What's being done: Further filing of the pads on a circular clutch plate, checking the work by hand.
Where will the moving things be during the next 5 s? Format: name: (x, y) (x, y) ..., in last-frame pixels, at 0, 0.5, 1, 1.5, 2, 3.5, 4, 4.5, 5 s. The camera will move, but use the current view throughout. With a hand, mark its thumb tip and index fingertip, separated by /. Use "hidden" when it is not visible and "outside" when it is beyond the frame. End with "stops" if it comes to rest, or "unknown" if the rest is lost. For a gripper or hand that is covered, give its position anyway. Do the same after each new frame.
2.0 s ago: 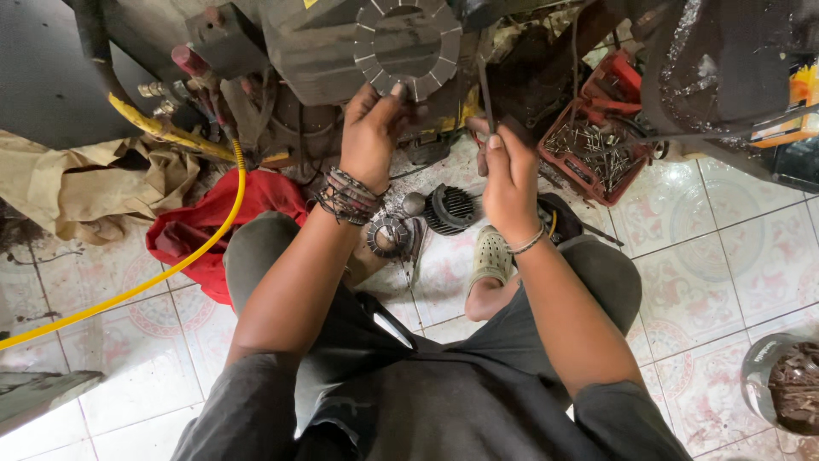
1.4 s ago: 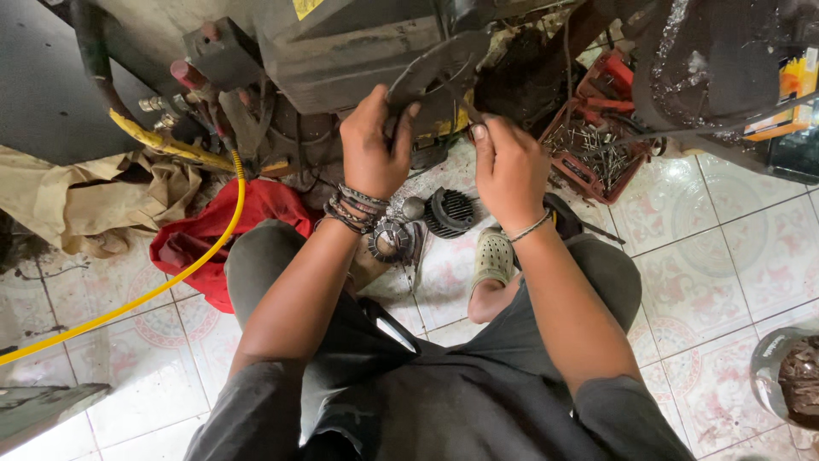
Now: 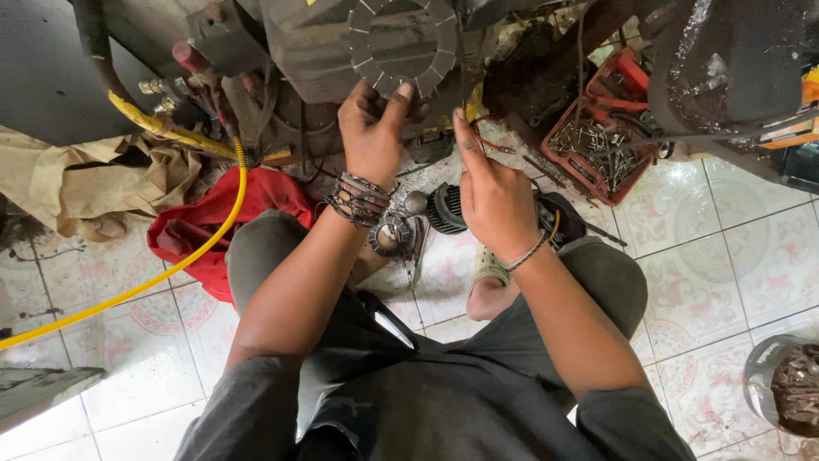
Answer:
circular clutch plate with friction pads: (402, 45) (404, 51) (397, 48) (417, 59) (436, 64) (419, 59) (436, 72) (433, 73) (423, 67)
flat metal hand file: (462, 96) (462, 92) (459, 99) (455, 111) (456, 105) (457, 110) (454, 103) (458, 113) (456, 114)
left hand: (407, 87)/(395, 108) (410, 90)/(408, 99) (405, 89)/(402, 99) (421, 97)/(421, 104) (423, 111)/(422, 115) (425, 103)/(425, 115) (430, 111)/(432, 114) (430, 114)/(415, 132) (419, 107)/(417, 111)
right hand: (470, 169)/(458, 117) (471, 166)/(458, 112) (466, 164)/(448, 110) (471, 162)/(451, 109) (473, 148)/(455, 92) (476, 154)/(456, 108) (472, 149)/(455, 93) (480, 155)/(461, 106) (481, 160)/(459, 111)

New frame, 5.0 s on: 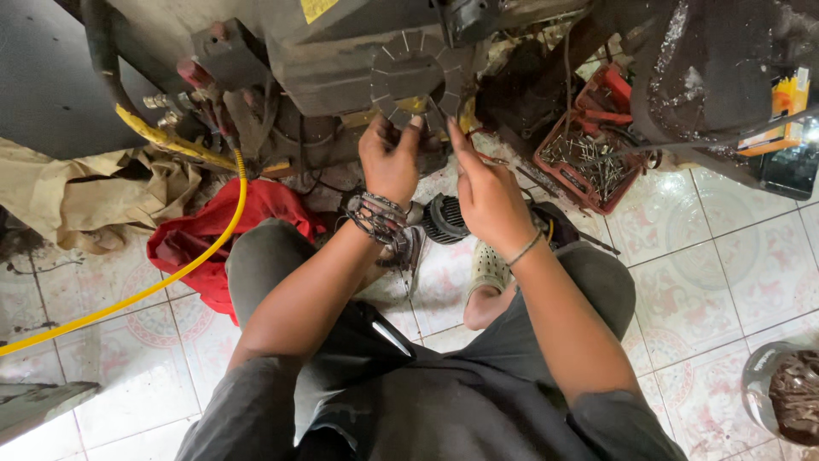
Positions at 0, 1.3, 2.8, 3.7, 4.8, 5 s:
circular clutch plate with friction pads: (417, 82) (427, 84) (441, 91) (400, 49) (445, 70) (426, 67)
flat metal hand file: (449, 125) (444, 119) (452, 114) (486, 124) (473, 118) (482, 116)
left hand: (414, 120)/(412, 124) (419, 129)/(420, 136) (438, 129)/(441, 129) (400, 92)/(398, 84) (428, 113)/(430, 104) (425, 113)/(422, 111)
right hand: (474, 169)/(451, 123) (465, 161)/(444, 113) (473, 161)/(456, 108) (490, 154)/(497, 105) (484, 144)/(480, 117) (488, 146)/(474, 132)

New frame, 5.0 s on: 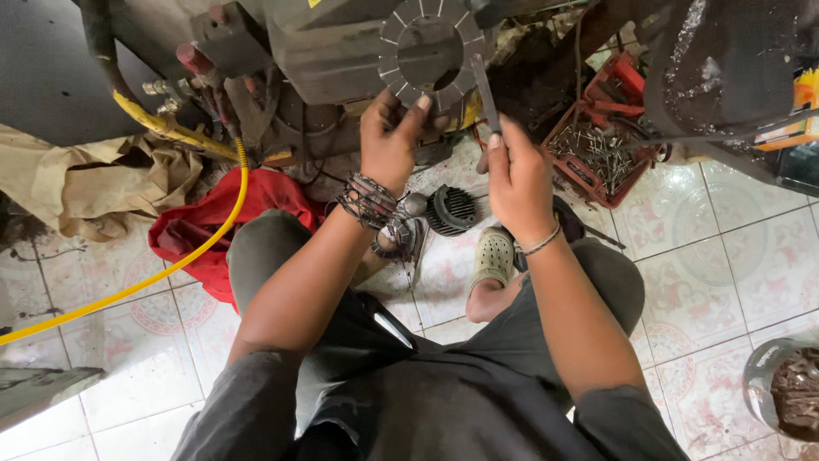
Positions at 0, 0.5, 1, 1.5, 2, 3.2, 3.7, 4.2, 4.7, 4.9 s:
circular clutch plate with friction pads: (430, 53) (411, 49) (429, 61) (435, 70) (490, 92) (494, 36) (450, 35) (465, 48) (471, 57) (465, 64)
flat metal hand file: (489, 105) (473, 133) (470, 130) (466, 130) (502, 133) (535, 140) (524, 104) (484, 101) (483, 106) (477, 107)
left hand: (429, 101)/(425, 100) (415, 94)/(412, 94) (422, 106)/(423, 104) (427, 116)/(418, 133) (483, 127)/(484, 131) (483, 91)/(486, 85) (443, 92)/(445, 83) (450, 100)/(451, 95) (452, 105)/(453, 101) (448, 113)/(451, 110)
right hand: (494, 137)/(480, 122) (480, 154)/(475, 120) (484, 154)/(478, 118) (476, 155)/(476, 136) (505, 158)/(506, 153) (542, 171)/(539, 182) (524, 134)/(495, 121) (501, 127)/(470, 155) (497, 124)/(472, 164) (493, 128)/(476, 168)

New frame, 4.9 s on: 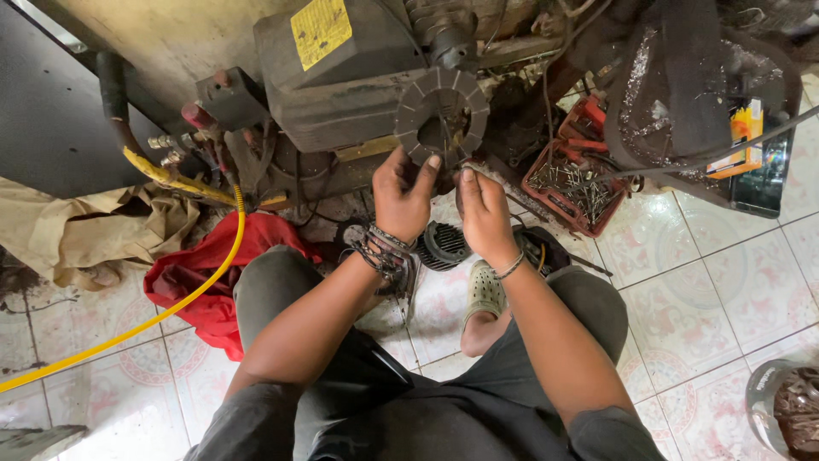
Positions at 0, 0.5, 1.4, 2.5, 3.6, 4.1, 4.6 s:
circular clutch plate with friction pads: (442, 118) (427, 109) (430, 111) (447, 125) (427, 110) (383, 90) (396, 112)
flat metal hand file: (456, 154) (447, 145) (447, 155) (451, 152) (449, 156) (472, 147) (484, 147)
left hand: (429, 159)/(432, 157) (423, 146)/(424, 150) (420, 149)/(423, 150) (434, 163)/(435, 159) (421, 149)/(421, 145) (386, 134)/(388, 134) (384, 153)/(385, 156)
right hand: (471, 171)/(458, 207) (471, 172)/(454, 211) (468, 172)/(452, 203) (463, 160)/(457, 189) (460, 170)/(446, 197) (480, 172)/(458, 179) (486, 169)/(466, 158)

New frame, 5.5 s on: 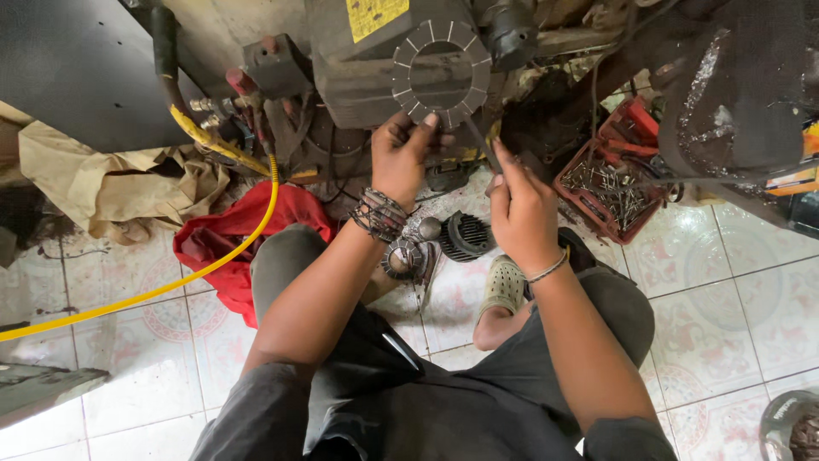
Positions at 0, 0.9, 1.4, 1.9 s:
circular clutch plate with friction pads: (440, 74) (439, 78) (447, 85) (423, 73)
flat metal hand file: (486, 151) (496, 141) (500, 129) (499, 144)

